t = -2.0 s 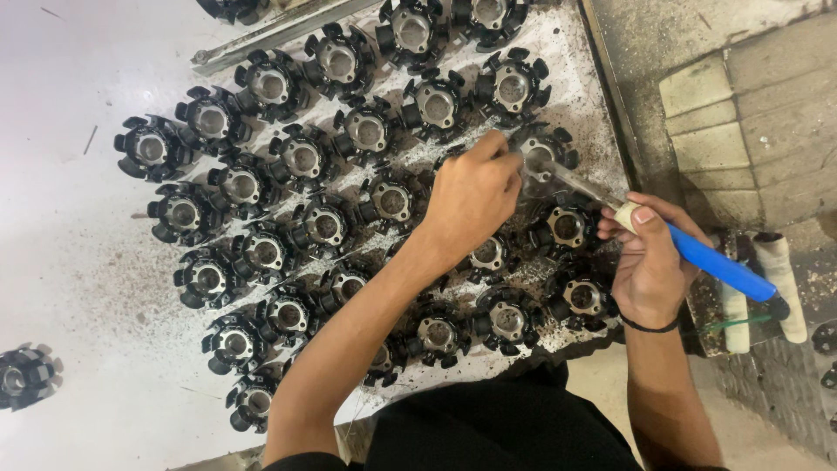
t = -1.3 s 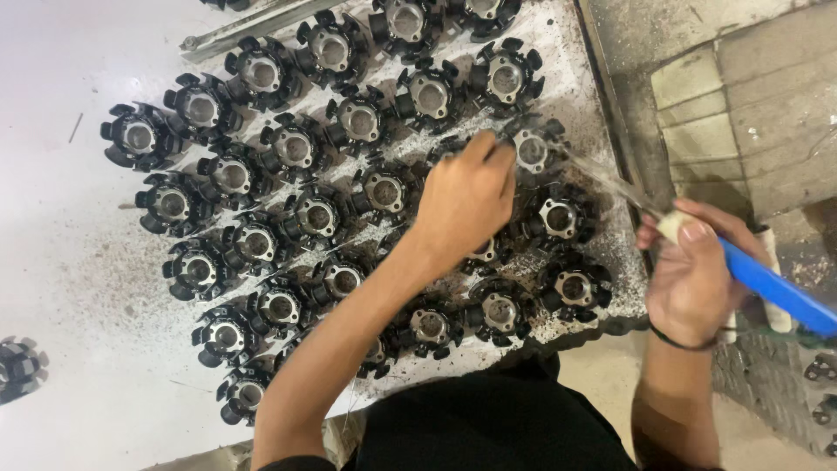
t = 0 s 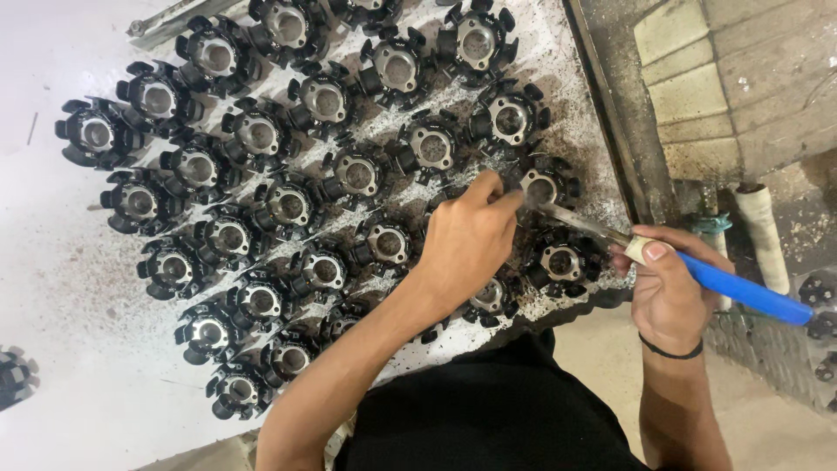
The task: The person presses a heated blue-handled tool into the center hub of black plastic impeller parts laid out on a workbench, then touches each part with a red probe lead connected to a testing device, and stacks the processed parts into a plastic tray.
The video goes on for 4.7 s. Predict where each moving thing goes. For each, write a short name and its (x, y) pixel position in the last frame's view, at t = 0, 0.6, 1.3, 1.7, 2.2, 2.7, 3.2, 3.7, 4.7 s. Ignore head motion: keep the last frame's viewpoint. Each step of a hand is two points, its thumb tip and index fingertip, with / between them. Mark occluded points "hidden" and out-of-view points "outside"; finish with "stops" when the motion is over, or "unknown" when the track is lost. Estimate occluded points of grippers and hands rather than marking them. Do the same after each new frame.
blue-handled soldering iron: (697, 271) (698, 268) (727, 371) (706, 366) (703, 364) (713, 358) (745, 363) outside hidden
thin solder wire: hidden hidden (444, 328) hidden hidden hidden hidden hidden (116, 417)
left hand: (508, 214)/(522, 196) (504, 216)/(515, 198) (538, 297)/(549, 266) (526, 294)/(543, 273) (531, 291)/(547, 268) (525, 294)/(542, 270) (530, 298)/(546, 274) (480, 370)/(501, 361) outside/(177, 455)
right hand: (653, 248)/(640, 239) (656, 246)/(643, 236) (693, 343)/(677, 330) (673, 340)/(654, 325) (669, 339)/(652, 324) (678, 335)/(663, 322) (717, 342)/(712, 323) outside (56, 367)/(58, 365)

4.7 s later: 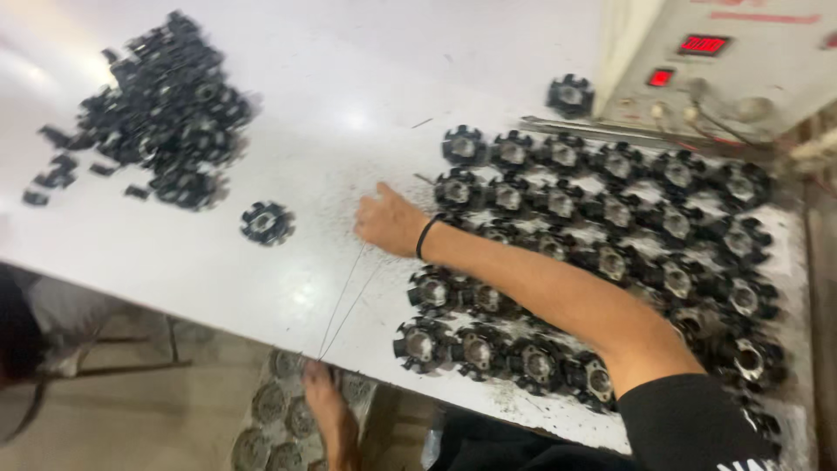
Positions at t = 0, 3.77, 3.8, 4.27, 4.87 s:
thin solder wire: (343, 294) hidden hidden (359, 252) (359, 252)
right hand: (375, 236)/(375, 236) (809, 459)/(818, 447) (807, 457)/(815, 447) (806, 450)/(817, 438) (808, 371)/(817, 362)

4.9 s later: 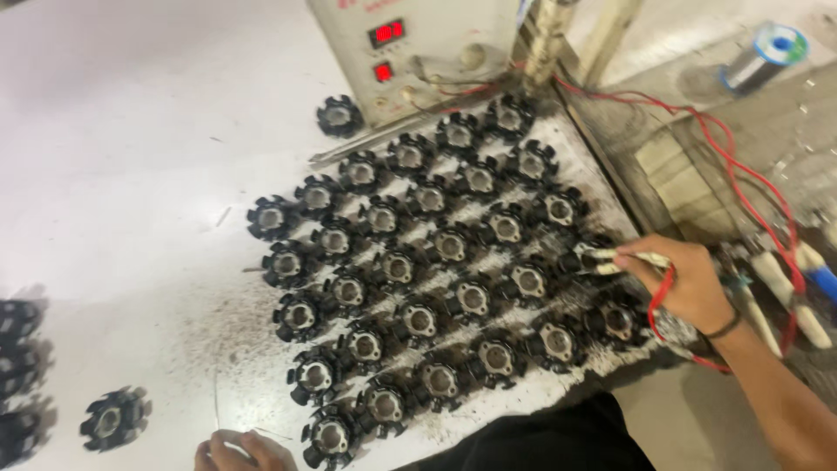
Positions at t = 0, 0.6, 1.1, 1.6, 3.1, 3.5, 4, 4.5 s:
test probe with red lead: (658, 263) (614, 201) (580, 140) (577, 128) (519, 159) (524, 187) (547, 222) (604, 247)
left hand: (245, 429)/(238, 431) (240, 432)/(235, 436) (251, 436)/(239, 437) (242, 440)/(218, 446) (243, 438)/(208, 441) (245, 442)/(216, 444) (250, 439)/(219, 439) (592, 425)/(540, 333)
right hand: (617, 259)/(621, 247) (578, 202)/(585, 191) (552, 150)/(559, 139) (538, 128)/(543, 122) (492, 170)/(496, 161) (502, 198)/(504, 189) (518, 228)/(520, 218) (546, 247)/(550, 229)

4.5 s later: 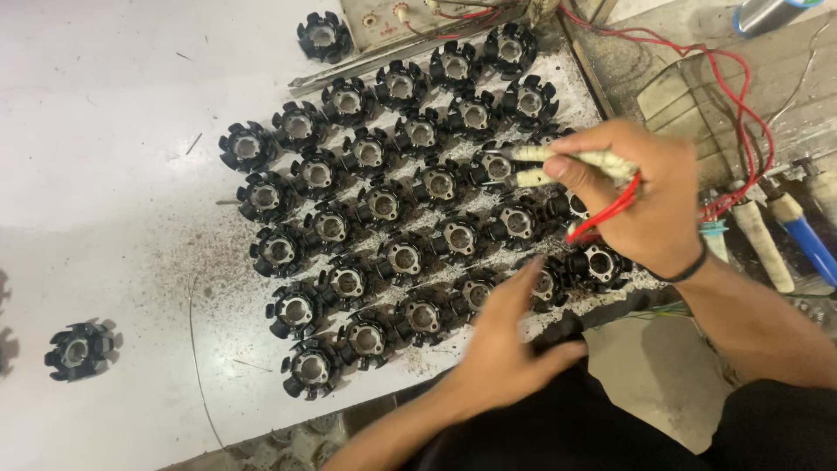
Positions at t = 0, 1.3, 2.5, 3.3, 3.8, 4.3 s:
test probe with red lead: (612, 165) (603, 279) (514, 298) (486, 233) (461, 170) (441, 109)
left hand: (575, 351)/(531, 264) (714, 443)/(737, 465) (665, 390)/(691, 408) (595, 320)/(647, 337) (601, 312)/(637, 338) (600, 305)/(626, 328)
right hand: (550, 164)/(556, 145) (573, 285)/(571, 274) (489, 300)/(484, 291) (462, 234)/(461, 228) (442, 181)/(444, 175) (421, 120)/(425, 111)

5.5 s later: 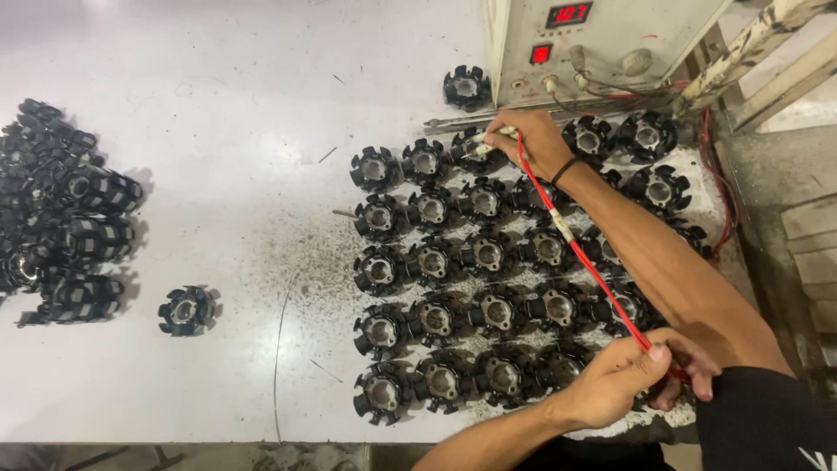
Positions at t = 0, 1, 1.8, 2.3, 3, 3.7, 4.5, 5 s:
test probe with red lead: (513, 133) (535, 255) (548, 327) (571, 376) (559, 393) (488, 396) (482, 319) (477, 317)
left hand: (666, 347)/(695, 380) (730, 442)/outside outside outside outside outside outside outside
right hand: (482, 138)/(489, 130) (506, 258)/(511, 250) (517, 323)/(518, 315) (533, 382)/(530, 370) (521, 397)/(517, 383) (456, 403)/(448, 392) (444, 328)/(446, 321) (446, 325)/(443, 319)

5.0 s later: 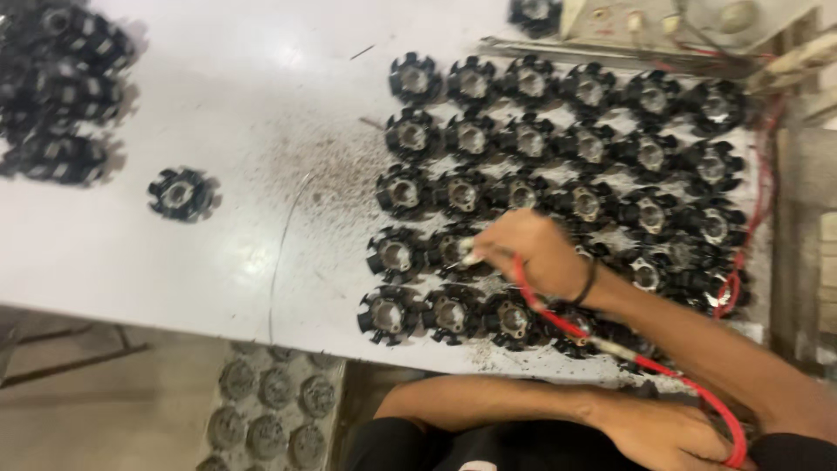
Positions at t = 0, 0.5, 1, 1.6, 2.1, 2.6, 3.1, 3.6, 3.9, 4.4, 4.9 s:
test probe with red lead: (511, 255) (511, 200) (513, 130) (516, 65) (496, 65) (446, 57) (452, 120) (446, 134) (441, 186) (451, 224) (436, 267)
left hand: outside (727, 406)/(707, 445) (707, 379)/(699, 424) (674, 329)/(681, 364) (665, 309)/(672, 343) (612, 269)/(626, 293) (659, 305)/(667, 350) (667, 308)/(670, 358) (682, 330)/(677, 380) (716, 358)/(706, 412) (719, 380)/(700, 429)
right hand: (484, 256)/(483, 249) (481, 199)/(486, 193) (485, 132)/(491, 125) (483, 66)/(488, 59) (459, 69)/(468, 61) (413, 57)/(418, 53) (418, 128)/(425, 120) (420, 140)/(427, 134) (413, 192)/(416, 185) (423, 228)/(428, 222) (412, 268)/(413, 262)

